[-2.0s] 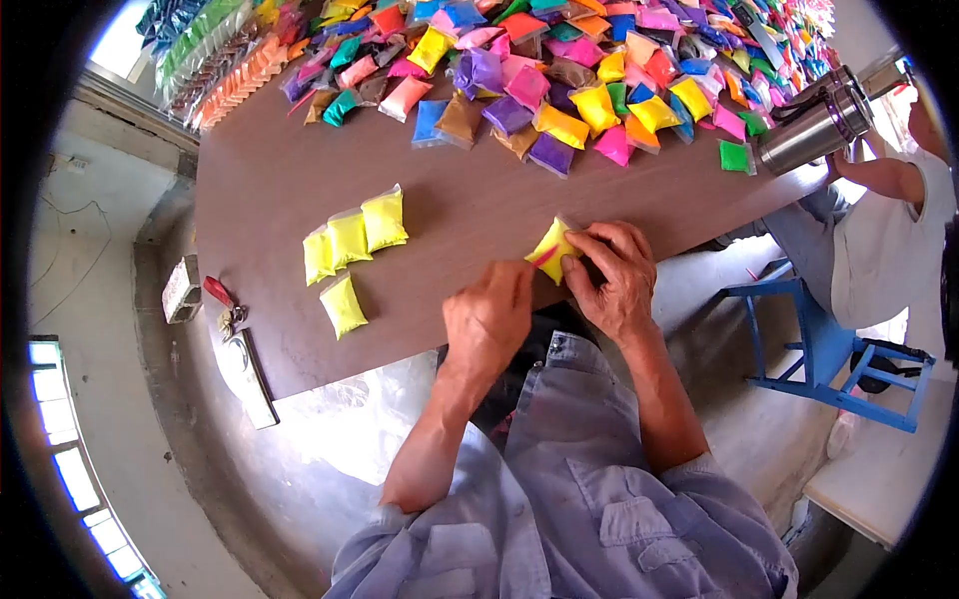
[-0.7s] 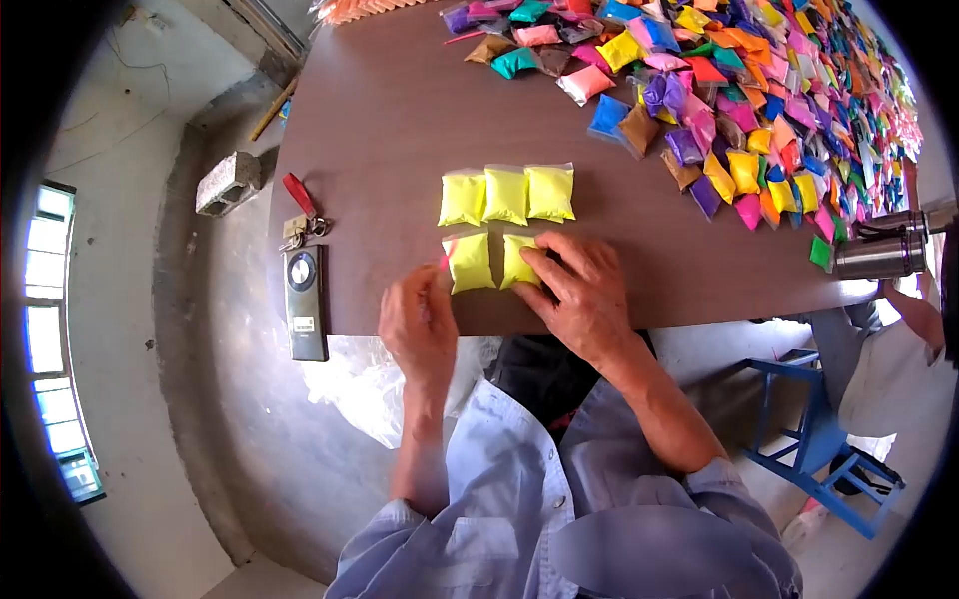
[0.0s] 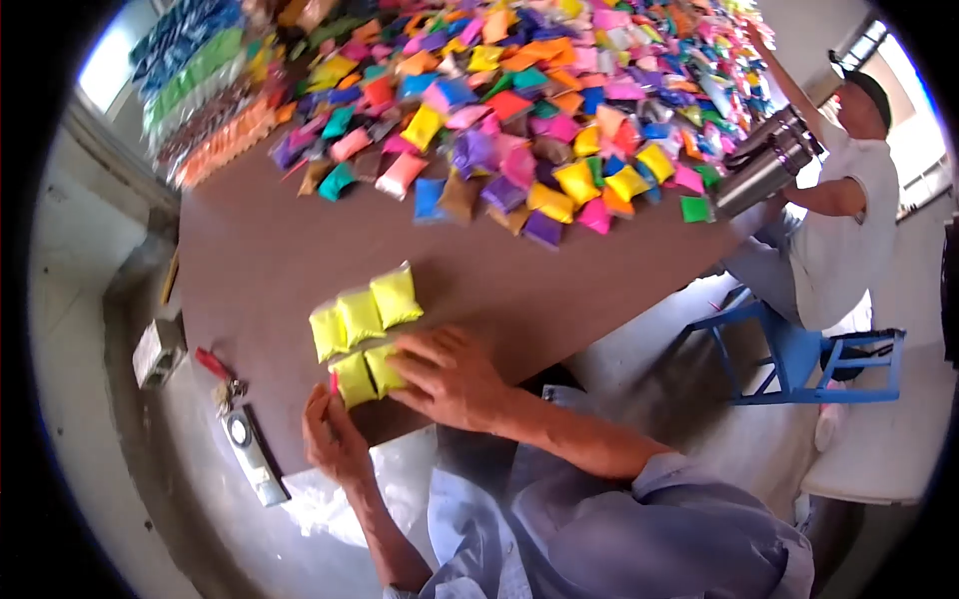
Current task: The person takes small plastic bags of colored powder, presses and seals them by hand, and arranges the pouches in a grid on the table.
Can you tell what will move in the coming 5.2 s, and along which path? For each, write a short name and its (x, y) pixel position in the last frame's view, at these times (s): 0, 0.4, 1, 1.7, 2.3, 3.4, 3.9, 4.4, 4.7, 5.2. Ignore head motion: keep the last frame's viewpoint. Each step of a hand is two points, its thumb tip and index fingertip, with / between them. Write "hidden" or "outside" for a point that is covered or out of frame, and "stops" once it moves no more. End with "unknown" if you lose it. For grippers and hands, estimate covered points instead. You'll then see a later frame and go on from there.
pink plastic spatula: (333, 388) (304, 380) (305, 377) (302, 373) (301, 378) (307, 385) (315, 393) stops
neon yellow powder pouch: hidden hidden hidden (634, 55) (669, 98) (584, 273) (552, 307) (538, 319) (535, 308) (538, 323)
left hand: (332, 400)/(327, 396) (303, 394)/(298, 391) (315, 382)/(305, 380) (310, 380)/(309, 385) (303, 392)/(299, 393) (309, 382)/(296, 384) (484, 337)/(496, 341) (521, 308)/(526, 321) (534, 298)/(531, 301) (523, 295)/(519, 300)
right hand: (401, 392)/(395, 364) (540, 271)/(546, 251) (644, 76)/(643, 77) (641, 52)/(647, 51) (685, 101)/(684, 91) (573, 280)/(584, 263) (544, 327)/(557, 310) (552, 304)/(555, 277) (547, 294)/(542, 286) (545, 303)/(541, 292)

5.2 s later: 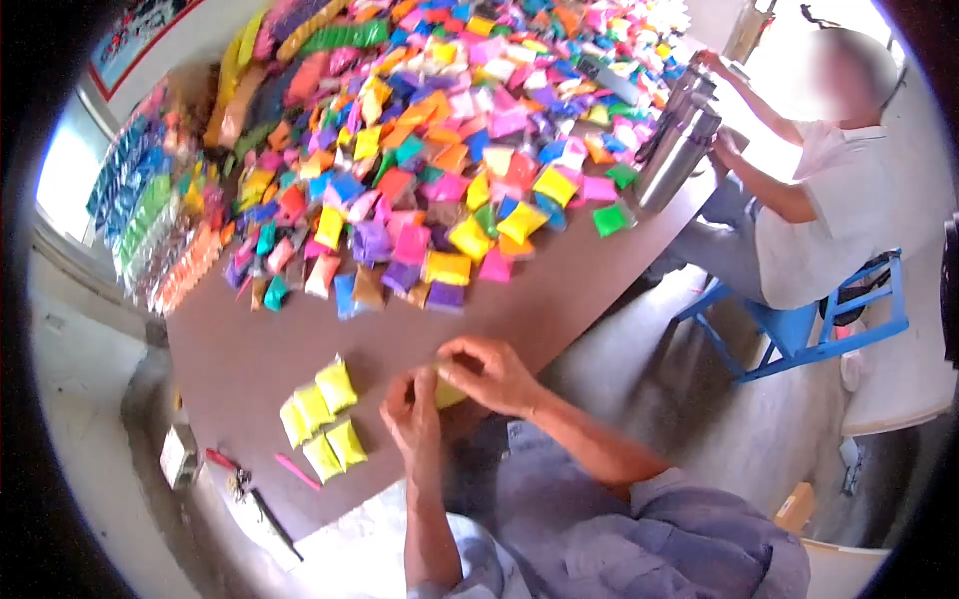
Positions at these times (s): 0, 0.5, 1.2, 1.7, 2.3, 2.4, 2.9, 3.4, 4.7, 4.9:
left hand: (425, 368)/(427, 370) (432, 376)/(431, 371) (434, 373)/(439, 376) (449, 379)/(441, 375) (452, 382)/(441, 378) (454, 382)/(442, 379) (455, 378)/(446, 377) (454, 382)/(440, 370) (428, 380)/(426, 372) (433, 382)/(427, 376)
right hand: (446, 370)/(445, 359) (448, 370)/(448, 361) (451, 367)/(453, 361) (450, 368)/(449, 362) (451, 371)/(450, 366) (451, 372)/(450, 367) (458, 356)/(456, 352) (463, 353)/(460, 349) (443, 369)/(446, 360) (444, 369)/(448, 362)

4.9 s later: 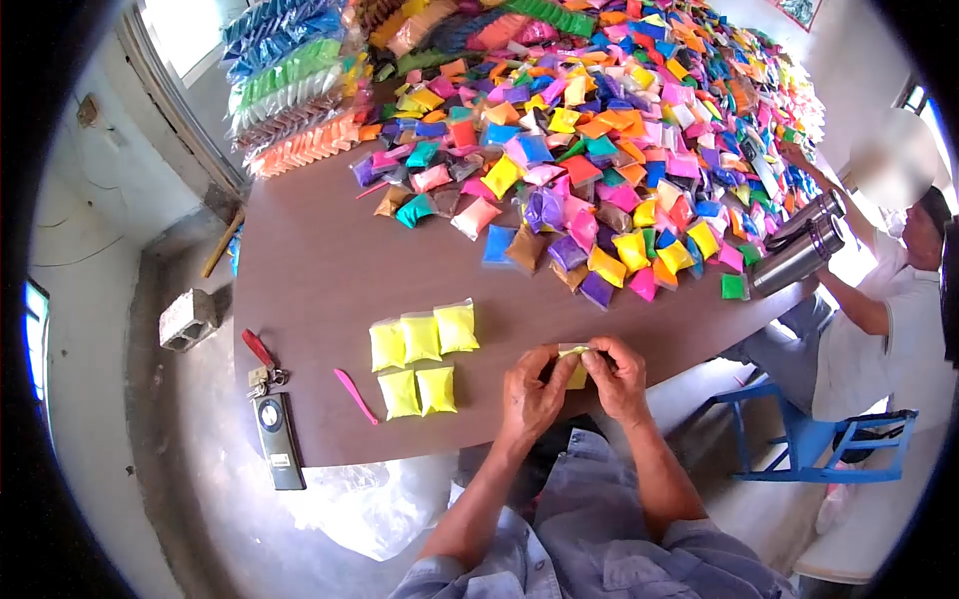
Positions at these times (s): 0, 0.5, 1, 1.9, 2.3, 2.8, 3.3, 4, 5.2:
neon yellow powder pouch: (574, 365) (580, 360) (581, 354) (579, 342) (568, 349) (487, 378) (476, 379) stops
left hand: (569, 362)/(562, 354) (575, 360)/(564, 350) (578, 361)/(568, 353) (578, 361)/(566, 349) (551, 400)/(541, 389) (396, 424)/(394, 423) (385, 418)/(383, 418) (377, 299)/(374, 294) (448, 112)/(443, 103)
right hand: (585, 354)/(586, 349) (593, 352)/(592, 347) (594, 347)/(593, 337) (594, 345)/(592, 337) (581, 352)/(582, 336) (495, 382)/(507, 368) (490, 382)/(498, 361) (545, 360)/(549, 348) (554, 442)/(548, 425)

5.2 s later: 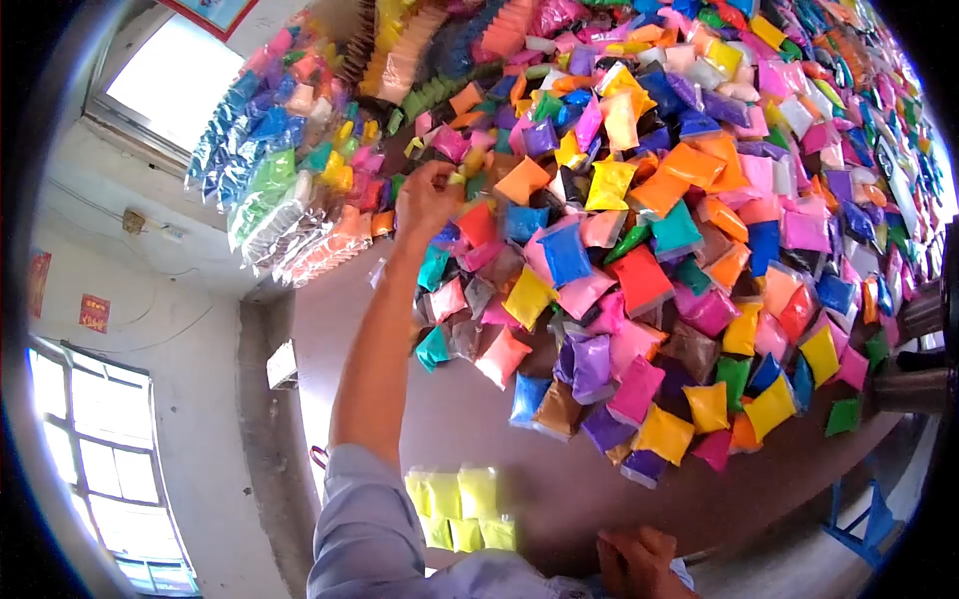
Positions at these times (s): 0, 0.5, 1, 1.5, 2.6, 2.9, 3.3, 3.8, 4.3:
neon yellow powder pouch: (457, 180) (568, 370) (598, 575) (604, 553) (606, 555) (604, 557) (608, 559) (607, 555) (610, 551)
left hand: (456, 185)/(448, 171) (556, 388)/(544, 351) (572, 597)/(571, 569) (587, 559)/(588, 543) (601, 559)/(594, 546) (596, 554)/(594, 545) (599, 560)/(598, 546) (602, 567)/(600, 551) (607, 567)/(603, 548)
right hand: (592, 563)/(595, 542) (610, 541)/(616, 534) (596, 578)/(601, 561) (607, 563)/(616, 544) (614, 557)/(620, 549) (615, 559)/(624, 550) (617, 558)/(623, 552) (616, 554)/(622, 547) (614, 555)/(622, 540)

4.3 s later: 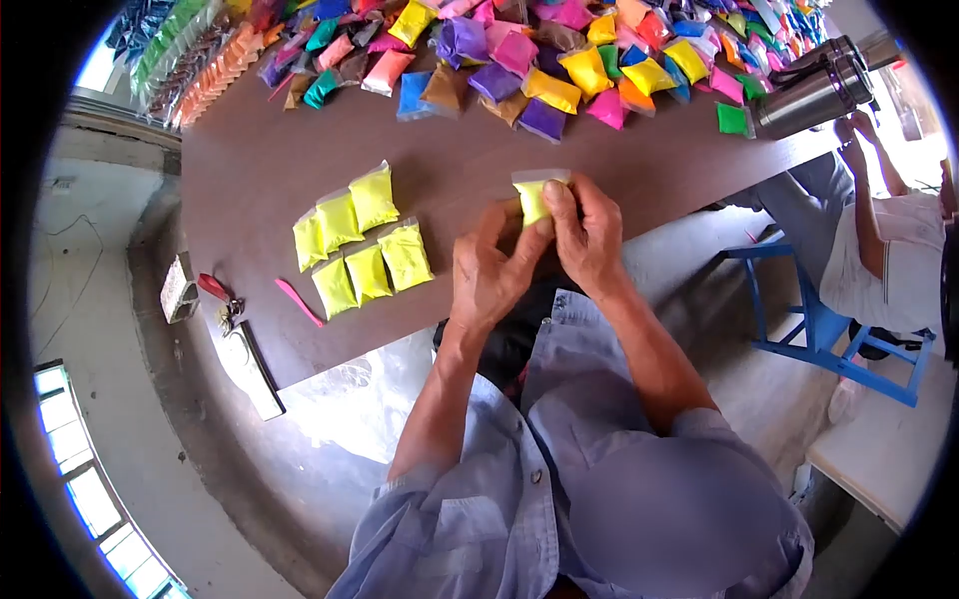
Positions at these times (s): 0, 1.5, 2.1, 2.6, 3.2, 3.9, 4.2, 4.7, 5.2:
neon yellow powder pouch: (539, 201) (535, 224) (535, 225) (536, 216) (539, 205) (532, 217) (534, 224) stops
left hand: (544, 221)/(530, 211) (524, 216)/(518, 216) (531, 215)/(523, 217) (536, 219)/(516, 234) (544, 224)/(522, 228) (530, 221)/(517, 227) (530, 214)/(524, 219) stops

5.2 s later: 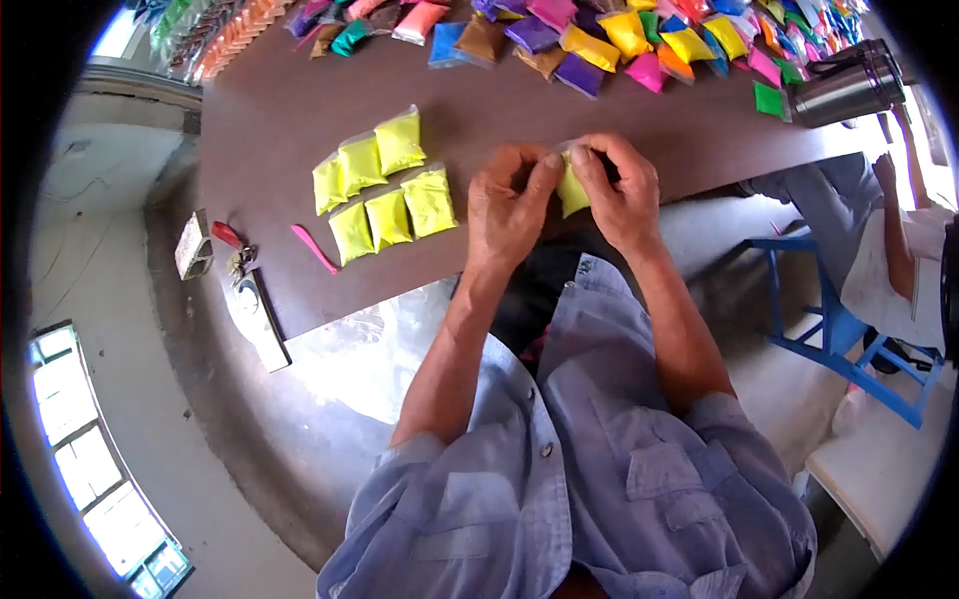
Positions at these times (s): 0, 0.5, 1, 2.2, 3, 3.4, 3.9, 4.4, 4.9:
pink plastic spatula: (315, 247) (315, 247) (306, 242) (603, 176) (599, 137) (581, 146) (579, 159) (577, 156) (615, 160)
neon yellow powder pouch: (571, 181) (561, 183) (572, 166) (618, 172) (617, 172) (617, 173) (616, 175) (636, 169) (639, 183)
left hand: (560, 165)/(556, 164) (459, 209)/(449, 197) (304, 254)/(301, 260) (591, 186)/(585, 180) (588, 137)/(576, 139) (569, 152)/(560, 152) (567, 171)/(558, 175) (566, 171)/(558, 172) (604, 161)/(595, 161)
right hand: (579, 151)/(580, 148) (570, 151)/(570, 150) (593, 173)/(601, 143) (615, 216)/(622, 182) unknown

